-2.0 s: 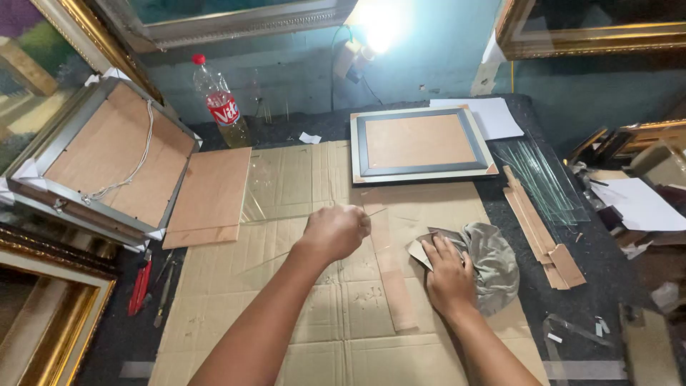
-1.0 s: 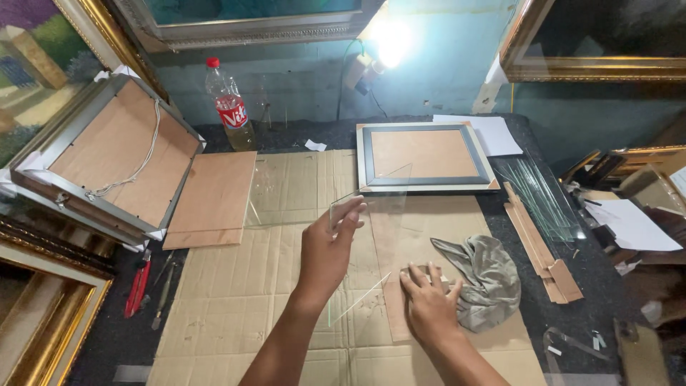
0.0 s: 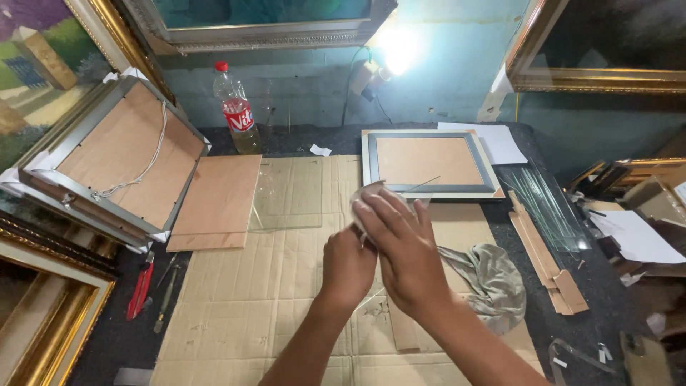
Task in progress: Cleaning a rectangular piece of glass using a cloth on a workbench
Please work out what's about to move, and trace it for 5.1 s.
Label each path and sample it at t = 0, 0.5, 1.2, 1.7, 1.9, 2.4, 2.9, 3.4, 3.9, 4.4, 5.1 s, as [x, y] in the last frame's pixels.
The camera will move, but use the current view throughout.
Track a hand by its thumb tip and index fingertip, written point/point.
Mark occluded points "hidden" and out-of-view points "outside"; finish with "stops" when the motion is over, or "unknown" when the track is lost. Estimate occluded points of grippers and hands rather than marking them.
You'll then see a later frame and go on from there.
clear rectangular glass pane: [386, 244] [388, 245] [392, 243] [390, 242] [389, 242] [389, 240] [393, 238] [409, 235] [420, 240] [406, 234] [389, 248]
small folded piece of sandpaper: [371, 199] [362, 205] [387, 193] [407, 182] [373, 194] [419, 175] [430, 176] [407, 186] [418, 183] [445, 157] [422, 179]
left hand: [370, 233]/[377, 238] [373, 236]/[377, 246] [386, 224]/[386, 228] [385, 218]/[383, 221] [379, 235]/[377, 242] [393, 226]/[385, 217] [387, 224]/[395, 217] [395, 222]/[401, 219] [410, 211]/[412, 220] [388, 210]/[394, 209] [382, 219]/[385, 228]
right hand: [378, 235]/[351, 205] [388, 233]/[349, 215] [406, 231]/[380, 191] [409, 217]/[387, 177] [389, 225]/[357, 198] [430, 209]/[407, 172] [428, 212]/[414, 168] [415, 228]/[386, 194] [423, 223]/[403, 189] [447, 208]/[433, 149] [421, 224]/[407, 176]

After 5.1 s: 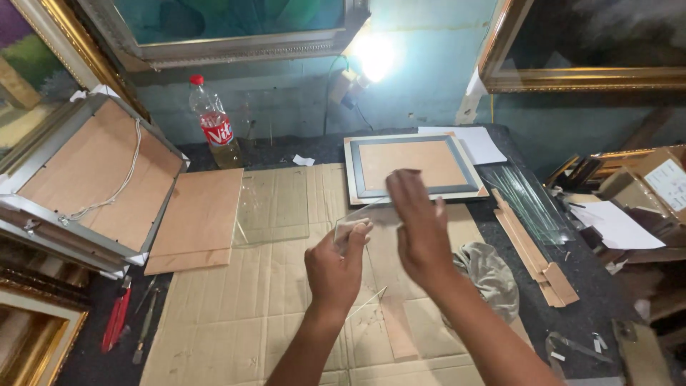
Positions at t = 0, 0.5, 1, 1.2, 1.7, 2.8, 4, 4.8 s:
small folded piece of sandpaper: [404, 180] [432, 172] [420, 174] [422, 172] [380, 197] [405, 185] [356, 198] [370, 197]
left hand: [367, 223]/[371, 233] [374, 208]/[374, 225] [360, 227]/[365, 223] [372, 225]/[375, 234] [368, 228]/[370, 240] [366, 222]/[365, 241] [365, 232]/[363, 246] [372, 224]/[368, 242]
right hand: [407, 226]/[389, 178] [427, 215]/[416, 166] [412, 224]/[397, 178] [423, 208]/[412, 166] [393, 244]/[362, 199] [411, 224]/[385, 181] [368, 240]/[340, 212] [380, 225]/[356, 205]

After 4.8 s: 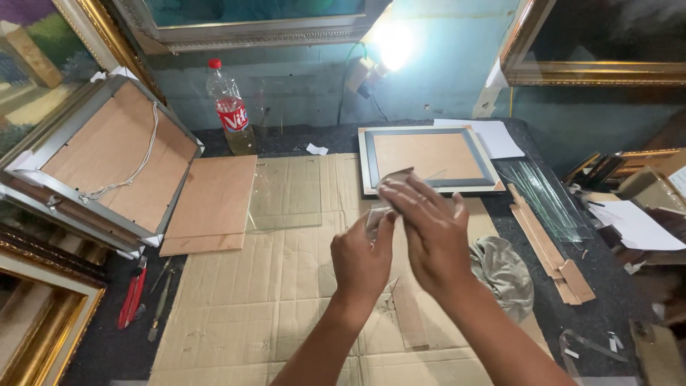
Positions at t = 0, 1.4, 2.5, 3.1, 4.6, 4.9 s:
small folded piece of sandpaper: [394, 183] [389, 190] [405, 198] [429, 177] [395, 197] [411, 188]
left hand: [395, 211]/[389, 229] [387, 221]/[385, 232] [404, 223]/[399, 235] [396, 218]/[400, 228] [394, 223]/[394, 232] [401, 221]/[397, 230]
right hand: [403, 211]/[380, 190] [397, 225]/[369, 200] [424, 237]/[393, 205] [432, 220]/[411, 178] [418, 239]/[380, 192] [418, 236]/[390, 186]

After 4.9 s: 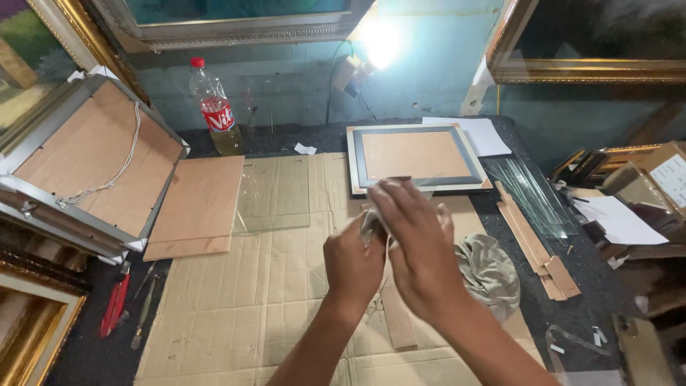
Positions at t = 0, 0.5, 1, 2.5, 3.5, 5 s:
clear rectangular glass pane: [387, 240] [386, 239] [384, 234] [416, 234] [412, 234] [405, 237]
small folded piece of sandpaper: [392, 190] [396, 188] [420, 170] [451, 163] [414, 182] [406, 186]
left hand: [384, 223]/[380, 232] [387, 219]/[384, 227] [382, 210]/[381, 223] [411, 212]/[405, 226] [401, 219]/[397, 229] [394, 221]/[395, 227]
right hand: [400, 238]/[372, 188] [418, 237]/[383, 191] [422, 218]/[402, 167] [445, 210]/[441, 156] [420, 238]/[397, 187] [419, 232]/[393, 195]

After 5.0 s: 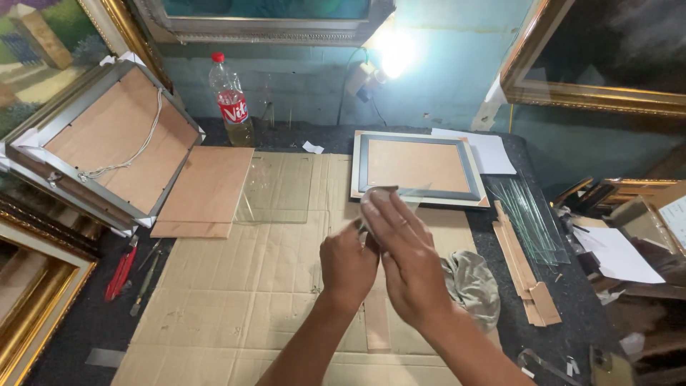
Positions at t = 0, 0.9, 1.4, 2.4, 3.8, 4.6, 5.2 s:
small folded piece of sandpaper: [378, 199] [426, 185] [395, 190] [408, 187] [407, 184] [423, 178] [376, 200]
left hand: [373, 229]/[375, 234] [393, 225]/[388, 227] [383, 224]/[384, 227] [382, 222]/[379, 234] [379, 226]/[372, 239] [376, 227]/[371, 243] [371, 231]/[367, 244]
right hand: [386, 242]/[365, 206] [422, 226]/[416, 184] [401, 228]/[383, 194] [416, 223]/[393, 186] [411, 233]/[398, 186] [421, 219]/[418, 172] [393, 253]/[366, 199]

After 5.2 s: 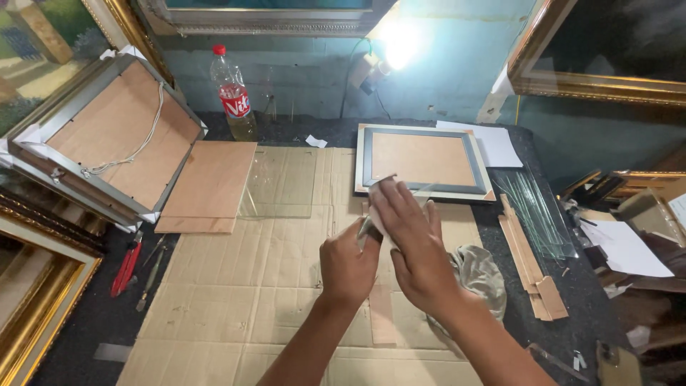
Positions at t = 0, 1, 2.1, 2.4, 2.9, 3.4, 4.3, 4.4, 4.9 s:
small folded piece of sandpaper: [382, 195] [421, 173] [417, 179] [409, 182] [402, 185] [399, 188] [382, 195] [392, 188] [415, 174]
left hand: [376, 227]/[373, 239] [378, 220]/[375, 234] [388, 222]/[384, 230] [388, 225]/[386, 231] [387, 222]/[385, 232] [384, 221]/[384, 231] [384, 225]/[381, 235] [382, 223]/[383, 232] [384, 216]/[380, 227]
right hand: [399, 249]/[371, 195] [427, 218]/[414, 169] [422, 224]/[411, 177] [426, 228]/[401, 185] [415, 236]/[389, 190] [421, 231]/[389, 190] [391, 235]/[368, 210] [401, 224]/[383, 200] [421, 212]/[410, 177]

